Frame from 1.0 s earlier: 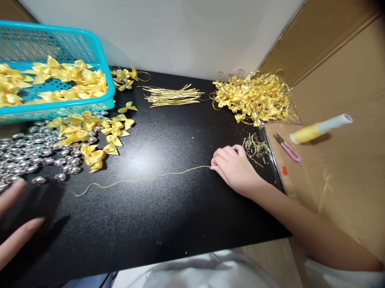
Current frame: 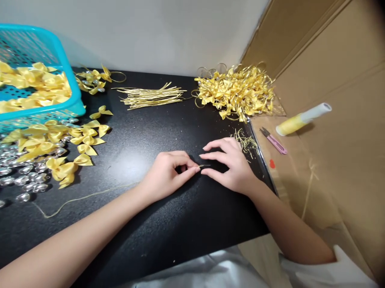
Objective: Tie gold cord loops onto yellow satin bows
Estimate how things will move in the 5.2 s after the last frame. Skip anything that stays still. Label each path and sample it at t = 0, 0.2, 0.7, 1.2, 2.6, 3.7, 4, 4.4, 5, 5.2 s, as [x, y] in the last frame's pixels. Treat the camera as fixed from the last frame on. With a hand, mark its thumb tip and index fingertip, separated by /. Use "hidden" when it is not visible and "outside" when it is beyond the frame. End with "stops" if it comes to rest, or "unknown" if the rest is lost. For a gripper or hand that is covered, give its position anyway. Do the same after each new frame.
left hand: [198, 169]/[197, 175] [199, 171]/[197, 177] [196, 168]/[199, 170] [199, 172]/[200, 174] [195, 164]/[194, 170] [190, 167]/[192, 157] [193, 166]/[192, 171] [195, 167]/[196, 166] [172, 146]/[178, 145] [163, 144]/[169, 141]
right hand: [203, 168]/[202, 159] [201, 167]/[200, 170] [201, 166]/[201, 171] [202, 166]/[200, 166] [199, 163]/[199, 167] [200, 162]/[201, 168] [201, 161]/[201, 167] [202, 163]/[202, 165] [200, 164]/[201, 153] [183, 173]/[182, 160]

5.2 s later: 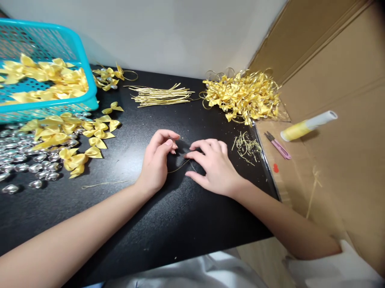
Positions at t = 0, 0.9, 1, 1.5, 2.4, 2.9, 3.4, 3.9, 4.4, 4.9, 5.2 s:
thin gold cord: [125, 182] [137, 178] [138, 178] [130, 178] [136, 178] [135, 177] [135, 178] [135, 178] [134, 179] [138, 177] [134, 179]
left hand: [171, 141]/[176, 139] [197, 160]/[193, 158] [196, 160]/[194, 158] [192, 153]/[196, 158] [197, 160]/[198, 167] [199, 165]/[195, 176] [195, 159]/[192, 171] [197, 160]/[192, 172] [196, 160]/[198, 165] [200, 170]/[198, 176] [197, 160]/[195, 166]
right hand: [187, 171]/[187, 159] [200, 165]/[195, 165] [203, 164]/[199, 165] [199, 163]/[199, 167] [216, 160]/[213, 163] [201, 163]/[203, 170] [209, 156]/[210, 163] [201, 160]/[198, 161] [200, 166]/[202, 175] [207, 154]/[205, 156] [200, 162]/[201, 161]

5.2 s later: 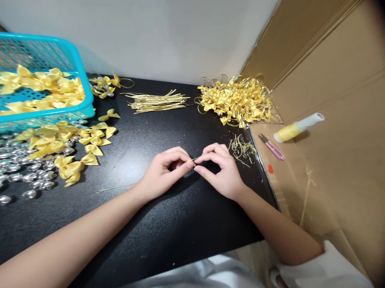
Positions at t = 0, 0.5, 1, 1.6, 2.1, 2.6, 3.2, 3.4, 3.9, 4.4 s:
right hand: [197, 165]/[197, 164] [193, 167]/[197, 169] [193, 165]/[196, 165] [211, 153]/[211, 152] [196, 163]/[198, 167] [192, 166]/[192, 166] [194, 163]/[197, 167] [195, 164]/[199, 164] [200, 163]/[195, 170] [198, 166]/[195, 168]

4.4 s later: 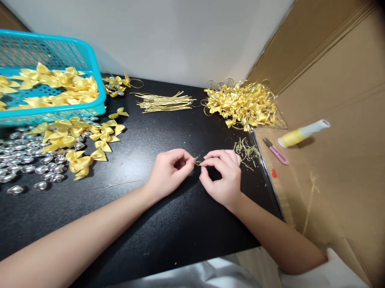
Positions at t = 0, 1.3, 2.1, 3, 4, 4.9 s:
left hand: [194, 161]/[192, 169] [195, 163]/[192, 172] [196, 167]/[193, 174] [199, 172]/[199, 174] [195, 174]/[195, 179] [195, 176]/[195, 180]

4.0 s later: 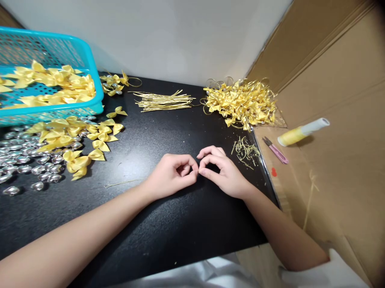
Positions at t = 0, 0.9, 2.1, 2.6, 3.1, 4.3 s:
left hand: [195, 173]/[194, 178] [195, 175]/[195, 179] [195, 174]/[194, 178] [195, 174]/[195, 178] [192, 173]/[196, 169] [194, 172]/[192, 177]
right hand: [199, 169]/[201, 173] [204, 167]/[204, 173] [208, 169]/[206, 169] [219, 169]/[220, 173] [205, 169]/[205, 170] [204, 178]/[199, 166]

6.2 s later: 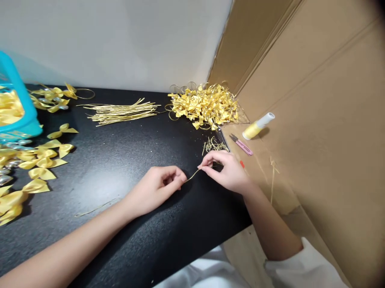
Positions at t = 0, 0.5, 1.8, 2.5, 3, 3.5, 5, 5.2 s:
thin gold cord: [190, 178] [118, 197] [121, 193] [120, 194] [103, 205] [171, 155] [156, 213] [151, 217]
pink thread snips: [241, 144] [240, 144] [196, 187] [202, 183] [219, 162] [243, 152] [242, 160] [242, 160]
left hand: [187, 179]/[183, 187] [186, 179]/[183, 188] [183, 176]/[182, 186] [184, 176]/[183, 184] [164, 159]/[167, 165] [168, 160]/[170, 163] outside outside
right hand: [202, 167]/[202, 170] [242, 146]/[245, 144] [196, 178]/[190, 196] [205, 173]/[199, 189] [222, 151]/[214, 168] [241, 153]/[240, 150] [179, 154]/[163, 158] [177, 149]/[159, 148]

